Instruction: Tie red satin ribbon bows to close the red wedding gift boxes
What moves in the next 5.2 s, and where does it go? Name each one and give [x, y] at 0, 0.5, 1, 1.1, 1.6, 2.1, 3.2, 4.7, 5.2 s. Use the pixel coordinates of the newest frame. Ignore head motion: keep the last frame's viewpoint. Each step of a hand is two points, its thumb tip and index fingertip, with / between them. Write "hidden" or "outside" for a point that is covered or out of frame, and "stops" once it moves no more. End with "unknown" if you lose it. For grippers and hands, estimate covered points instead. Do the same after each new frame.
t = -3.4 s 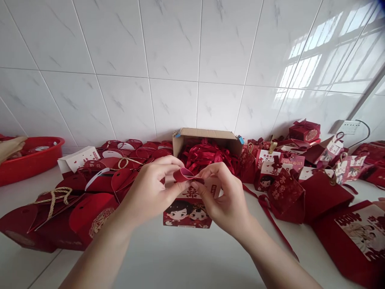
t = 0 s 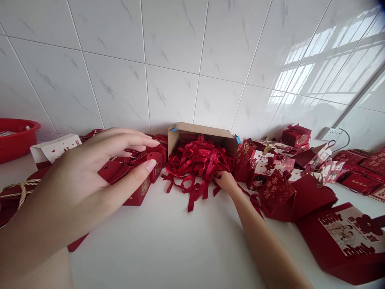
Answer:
dark red handle strap with gold stud: hidden hidden [210, 191] [208, 191] [198, 203] [199, 203] [191, 219] hidden hidden
left hand: [153, 160]/[156, 146] [164, 165]/[163, 153] [164, 167]/[164, 157] [162, 165]/[163, 158] [144, 146]/[143, 142] [191, 190]/[198, 190] [194, 200]/[200, 207] [38, 131]/[31, 126] [31, 131]/[28, 128]
right hand: [213, 178]/[216, 178] [219, 175]/[218, 175] [212, 200]/[207, 194] [210, 200]/[206, 197] [201, 187]/[194, 186] [201, 201]/[202, 203] [202, 213]/[198, 220] unknown

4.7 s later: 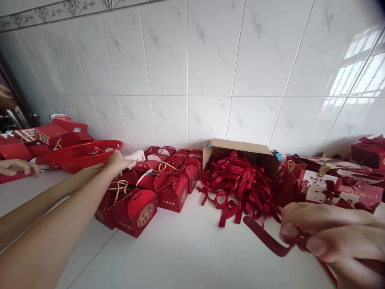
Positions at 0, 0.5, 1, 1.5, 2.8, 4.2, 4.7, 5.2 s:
cartoon couple gift box: [135, 158] [135, 157] [184, 151] [258, 207] [260, 203] [283, 216] [287, 219] [286, 216]
dark red handle strap with gold stud: hidden hidden [283, 239] [284, 223] [270, 212] [244, 195] [247, 207] [244, 198]
left hand: [129, 147]/[126, 144] [126, 147]/[125, 145] [174, 130]/[158, 100] [249, 181]/[229, 143] [252, 192]/[252, 194] [239, 193]/[237, 196] [245, 195]/[264, 197] [251, 194]/[257, 193]

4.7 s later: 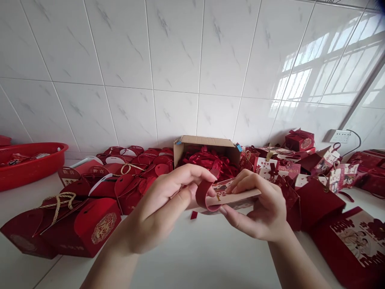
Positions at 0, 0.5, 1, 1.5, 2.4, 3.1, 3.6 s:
cartoon couple gift box: [232, 197] [230, 195] [236, 197] [239, 189] [238, 196] [225, 206] [207, 209]
dark red handle strap with gold stud: [203, 195] [202, 188] [208, 195] [218, 217] [221, 226] [215, 199] [217, 174]
left hand: [200, 184]/[215, 183] [207, 182]/[212, 181] [214, 192]/[223, 190] [217, 210]/[235, 210] [219, 206]/[241, 217] [213, 194]/[219, 190] [210, 183]/[211, 166]
right hand: [220, 207]/[238, 201] [224, 203]/[241, 199] [225, 204]/[242, 198] [231, 206]/[246, 201] [236, 208]/[236, 203] [224, 199]/[228, 199] [217, 193]/[220, 183]

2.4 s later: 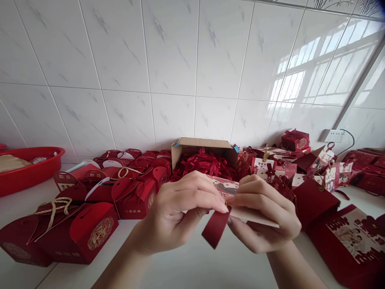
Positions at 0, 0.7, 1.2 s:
cartoon couple gift box: [232, 197] [220, 207] [203, 211]
dark red handle strap with gold stud: [215, 227] [211, 201] [213, 176]
left hand: [214, 208]/[234, 218] [209, 196]/[214, 192] [206, 185]/[207, 168]
right hand: [231, 209]/[230, 204] [219, 201]/[223, 200] [213, 195]/[216, 184]

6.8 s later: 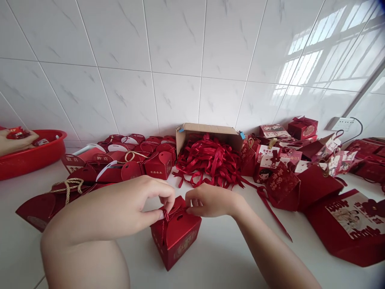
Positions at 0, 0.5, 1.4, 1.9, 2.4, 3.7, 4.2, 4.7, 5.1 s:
small red gift box with cord handle: [177, 233] [200, 225] [201, 190] [203, 183] [208, 208] stops
red satin ribbon: hidden hidden hidden hidden hidden hidden [225, 160] [247, 136] [300, 140]
left hand: [163, 211]/[164, 219] [162, 205]/[164, 212] [172, 165]/[171, 165] [178, 161]/[173, 163] [173, 187]/[173, 185] [183, 186]/[185, 176] [181, 188]/[184, 175] [200, 193]/[197, 178] [214, 211]/[202, 194]
right hand: [193, 212]/[191, 215] [222, 211]/[228, 210] [227, 165]/[226, 167] [230, 157]/[230, 161] [232, 174]/[228, 170] [220, 144]/[221, 142] [223, 155]/[225, 154] [248, 137]/[246, 141] [308, 125]/[301, 136]

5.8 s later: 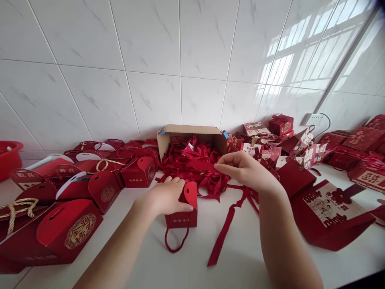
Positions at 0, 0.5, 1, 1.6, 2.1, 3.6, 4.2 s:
red satin ribbon: [233, 207] [242, 211] [234, 211] [233, 210] [234, 211] [210, 204] [285, 210]
left hand: [191, 207]/[186, 193] [188, 205]/[184, 193] [187, 205]/[184, 195] [187, 204]/[183, 196] [186, 189]/[185, 195] [186, 182]/[171, 189] [187, 196]/[176, 193]
right hand: [215, 167]/[224, 177] [211, 179]/[222, 185] [209, 181]/[221, 185] [207, 186]/[215, 192] [209, 189]/[220, 189] [204, 162]/[206, 163] unknown

